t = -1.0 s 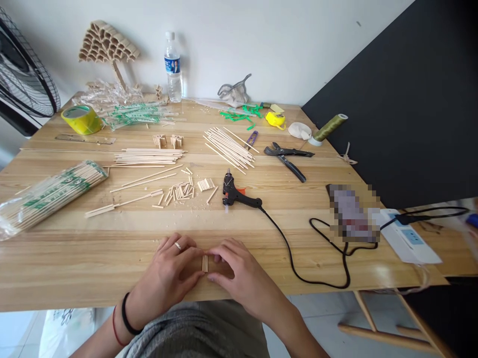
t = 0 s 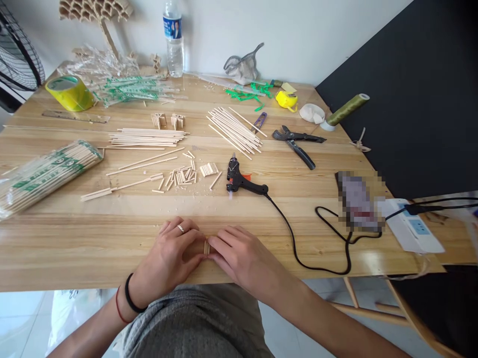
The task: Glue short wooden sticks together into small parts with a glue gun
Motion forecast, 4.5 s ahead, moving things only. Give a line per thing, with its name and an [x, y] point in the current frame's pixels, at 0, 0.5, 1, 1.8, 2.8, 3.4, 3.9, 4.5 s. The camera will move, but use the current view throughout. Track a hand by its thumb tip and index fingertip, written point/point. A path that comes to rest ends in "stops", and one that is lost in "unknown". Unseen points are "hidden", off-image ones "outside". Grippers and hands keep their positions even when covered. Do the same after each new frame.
left hand: [205, 250]/[207, 244] [203, 251]/[209, 242] [207, 250]/[212, 244] [209, 249]/[210, 245] [205, 249]/[211, 242] [204, 248]/[213, 242] [202, 247]/[210, 241] [193, 249]/[209, 241]
right hand: [209, 252]/[209, 252] [212, 253]/[211, 243] [214, 249]/[211, 245] [213, 246]/[212, 248] [215, 239]/[211, 242] [215, 236]/[214, 239] [216, 238]/[215, 242] [213, 236]/[211, 238]

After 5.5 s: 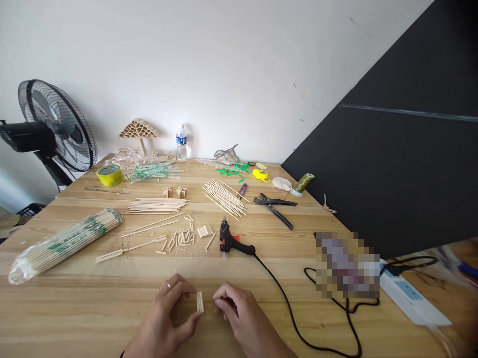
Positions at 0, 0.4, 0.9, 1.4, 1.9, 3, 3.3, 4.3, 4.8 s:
small panel of glued wooden sticks: [199, 302] [200, 298] [199, 296] [199, 286] [198, 246] [197, 246] [196, 246] [197, 243] [197, 241]
left hand: [197, 307]/[196, 302] [198, 305]/[197, 298] [202, 304]/[197, 293] [186, 296]/[192, 281] [195, 255]/[201, 237] [193, 253]/[197, 242] [194, 251]/[198, 244] [189, 244]/[191, 246] [190, 243]/[190, 245]
right hand: [220, 298]/[218, 313] [216, 296]/[216, 308] [205, 310]/[195, 293] [199, 297]/[198, 284] [196, 255]/[199, 245] [197, 255]/[197, 241] [196, 255]/[198, 242] [200, 242]/[190, 243] [203, 242]/[201, 239]

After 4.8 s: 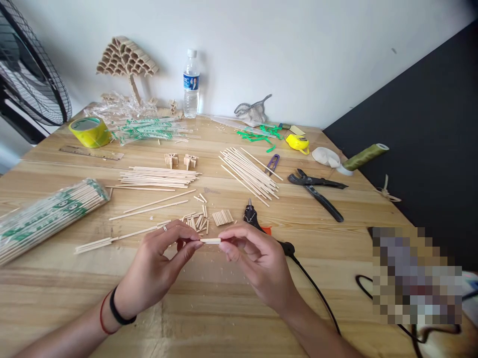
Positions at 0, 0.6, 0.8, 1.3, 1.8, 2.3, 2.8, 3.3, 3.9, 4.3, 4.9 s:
small panel of glued wooden sticks: [211, 241] [213, 239] [212, 239] [211, 240] [211, 242] [211, 241] [215, 250] [215, 249] [215, 238] [213, 248] [221, 244]
left hand: [199, 242]/[200, 246] [201, 241]/[203, 247] [201, 241]/[202, 248] [201, 242]/[201, 247] [203, 243]/[201, 250] [199, 243]/[202, 248] [195, 254]/[205, 258] [193, 251]/[201, 257] [200, 249]/[208, 240] [211, 266]/[216, 242] [196, 240]/[198, 219]
right hand: [221, 244]/[218, 239] [220, 241]/[221, 238] [219, 241]/[221, 239] [218, 242]/[220, 243] [219, 243]/[219, 246] [222, 243]/[221, 244] [223, 248]/[221, 244] [223, 251]/[227, 245] [222, 247]/[224, 244] [211, 260]/[219, 242] [213, 257]/[225, 240]

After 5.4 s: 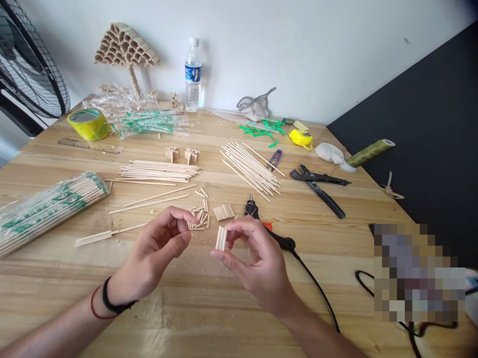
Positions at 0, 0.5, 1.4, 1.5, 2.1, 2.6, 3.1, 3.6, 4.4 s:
small panel of glued wooden sticks: [221, 239] [222, 239] [222, 238] [222, 239] [213, 246] [216, 245] [217, 244] [214, 247] [208, 244]
left hand: [191, 230]/[196, 224] [191, 229]/[198, 219] [200, 241]/[202, 225] [198, 238]/[201, 225] [190, 226]/[188, 225] [201, 235]/[195, 231] [203, 241]/[196, 236] [210, 250]/[207, 238] [196, 233]/[204, 241]
right hand: [213, 249]/[224, 234] [214, 249]/[224, 234] [215, 249]/[224, 232] [215, 248]/[224, 232] [206, 258]/[215, 238] [210, 260]/[217, 236] [223, 256]/[213, 232] [222, 261]/[210, 237] [210, 258]/[206, 234]

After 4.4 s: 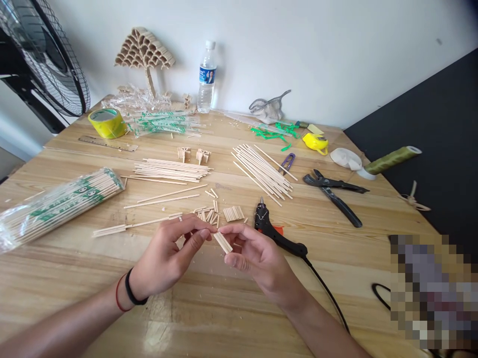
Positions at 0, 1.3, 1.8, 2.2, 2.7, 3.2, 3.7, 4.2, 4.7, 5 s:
small panel of glued wooden sticks: [223, 243] [221, 241] [225, 235] [226, 231] [225, 234] [214, 272] stops
left hand: [209, 231]/[216, 240] [202, 223]/[196, 246] [213, 229]/[204, 253] [215, 237]/[217, 236] [212, 234]/[215, 239] [204, 217]/[207, 219] [222, 238]/[222, 248] [221, 245]/[215, 245] [218, 242]/[227, 222] [220, 248]/[228, 227]
right hand: [223, 256]/[218, 233] [227, 246]/[216, 236] [232, 240]/[222, 230] [233, 238]/[224, 228] [231, 240]/[222, 230] [218, 259]/[206, 260] [216, 251]/[215, 243] [217, 250]/[217, 247] [229, 240]/[226, 249] [245, 232]/[245, 250]

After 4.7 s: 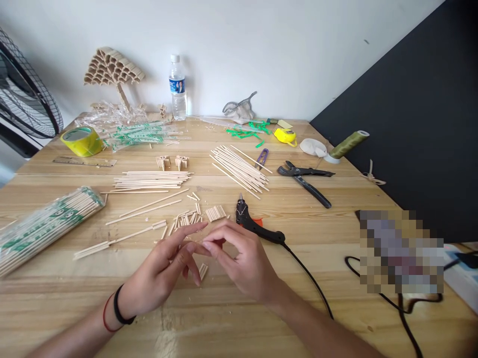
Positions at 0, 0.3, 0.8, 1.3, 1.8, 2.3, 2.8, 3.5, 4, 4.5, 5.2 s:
small panel of glued wooden sticks: [202, 272] [202, 272] [202, 272] [202, 272] [202, 272] [202, 272] [202, 272] [202, 272] [200, 252] [207, 259] [203, 288]
left hand: [195, 244]/[206, 224] [198, 249]/[206, 228] [199, 250]/[198, 259] [197, 253]/[194, 262] [200, 256]/[199, 269] [197, 249]/[199, 261] [192, 241]/[187, 258] [204, 305]/[213, 270] [200, 262]/[210, 239] [204, 271]/[211, 238] [194, 289]/[202, 253]
right hand: [206, 241]/[204, 249] [219, 230]/[221, 248] [203, 251]/[201, 256] [205, 254]/[203, 262] [212, 256]/[213, 264] [221, 242]/[222, 255] [212, 238]/[217, 255] [242, 212]/[237, 229] [232, 213]/[237, 235] [222, 259]/[217, 247] [195, 307]/[195, 268]

